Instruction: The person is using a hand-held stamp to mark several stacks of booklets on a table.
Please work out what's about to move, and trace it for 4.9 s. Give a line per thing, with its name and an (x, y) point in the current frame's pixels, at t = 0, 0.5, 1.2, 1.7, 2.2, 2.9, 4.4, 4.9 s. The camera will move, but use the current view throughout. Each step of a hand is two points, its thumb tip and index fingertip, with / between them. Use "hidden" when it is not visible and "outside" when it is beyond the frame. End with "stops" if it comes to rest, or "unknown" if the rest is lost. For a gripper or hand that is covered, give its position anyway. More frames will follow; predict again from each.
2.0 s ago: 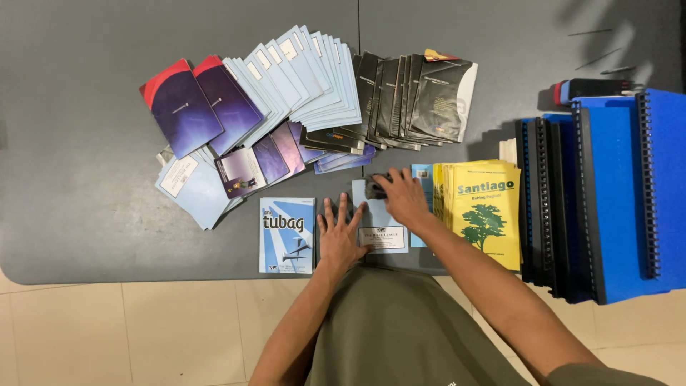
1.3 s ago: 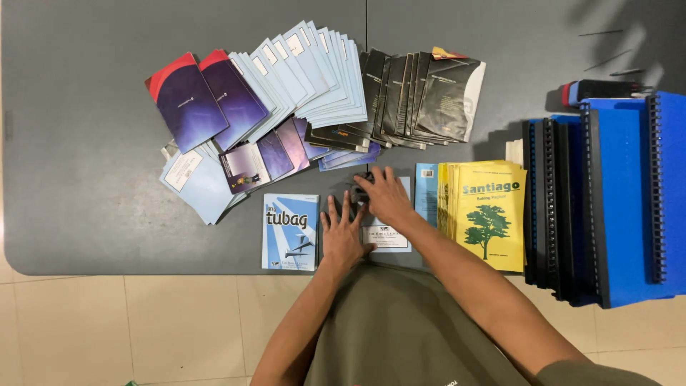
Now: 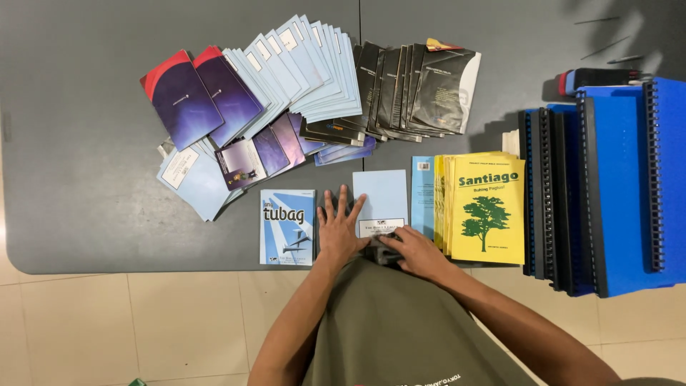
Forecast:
dark gray folded cloth pad: (387, 250) (389, 182) (380, 230) (382, 208) (369, 234) (361, 205) (376, 247) (383, 231)
left hand: (368, 241)/(364, 193) (365, 247)/(365, 195) (362, 244)/(364, 193) (365, 247)/(362, 194) (355, 240)/(362, 193) (360, 251)/(352, 189) (363, 209)/(354, 181) (364, 210)/(330, 186)
right hand: (404, 260)/(383, 234) (400, 197)/(389, 173) (396, 244)/(383, 218) (394, 226)/(381, 205) (382, 245)/(367, 221) (374, 221)/(357, 200) (388, 261)/(365, 241) (386, 249)/(395, 208)

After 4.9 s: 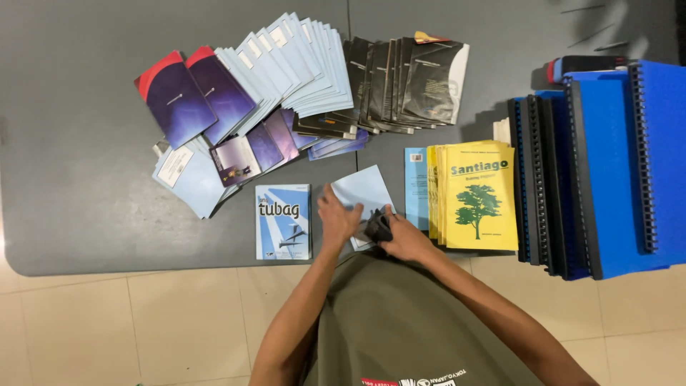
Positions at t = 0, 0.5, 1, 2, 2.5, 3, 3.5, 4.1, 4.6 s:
dark gray folded cloth pad: (378, 227) (379, 229) (384, 227) (386, 227) (387, 226) (398, 216) (422, 200) (379, 201) (388, 174)
light blue tubag booklet: (366, 207) (342, 210) (285, 225) stops
light blue tubag booklet: (191, 179) (191, 179) (191, 179) (191, 179) (195, 185) (226, 163) (370, 196) stops
left hand: (359, 206)/(325, 183) (347, 213)/(343, 199) (307, 235)/(270, 211) (256, 217)/(227, 200) (223, 222)/(204, 208) (182, 181)/(177, 172) (355, 174)/(343, 146) (356, 228)/(346, 186) (356, 228)/(346, 186)
right hand: (382, 245)/(390, 204) (376, 236)/(373, 219) (377, 232)/(379, 223) (380, 232)/(382, 223) (380, 232)/(382, 222) (393, 219)/(392, 209) (416, 208)/(423, 186) (393, 215)/(380, 189) (385, 188)/(399, 174)

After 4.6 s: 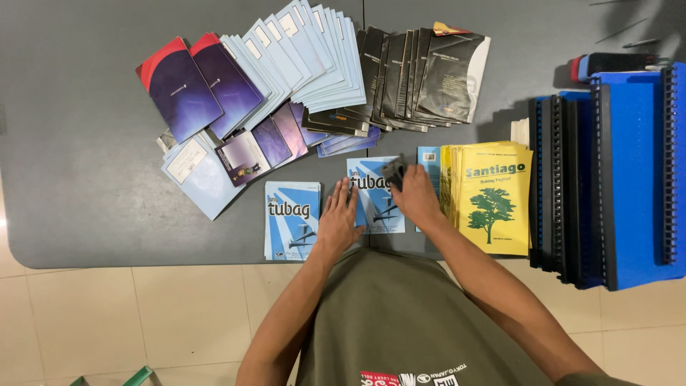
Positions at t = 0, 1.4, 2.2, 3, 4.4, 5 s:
dark gray folded cloth pad: (397, 174) (400, 158) (400, 202) (401, 216) (389, 187) (385, 168)
right hand: (393, 188)/(408, 174) (390, 164)/(411, 154) (398, 215)/(403, 193) (398, 230)/(405, 204) (388, 199)/(396, 178) (384, 177)/(391, 157)

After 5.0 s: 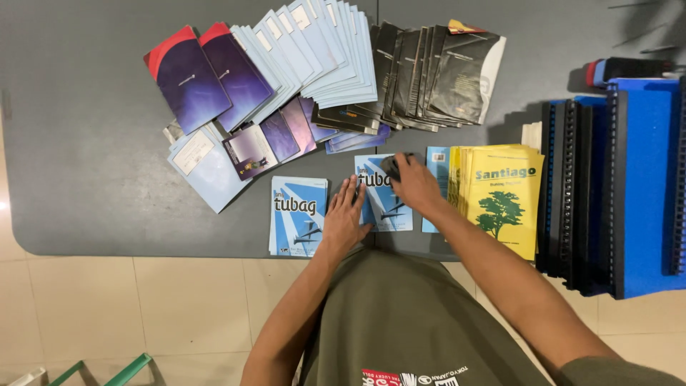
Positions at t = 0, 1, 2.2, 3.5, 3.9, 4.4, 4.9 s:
dark gray folded cloth pad: (394, 167) (361, 166) (381, 173) (391, 234) (389, 232) (380, 176) (376, 210)
right hand: (393, 176)/(400, 156) (362, 178)/(361, 158) (389, 187)/(381, 163) (409, 248)/(386, 222) (408, 241)/(385, 217) (390, 190)/(374, 165) (391, 220)/(372, 199)

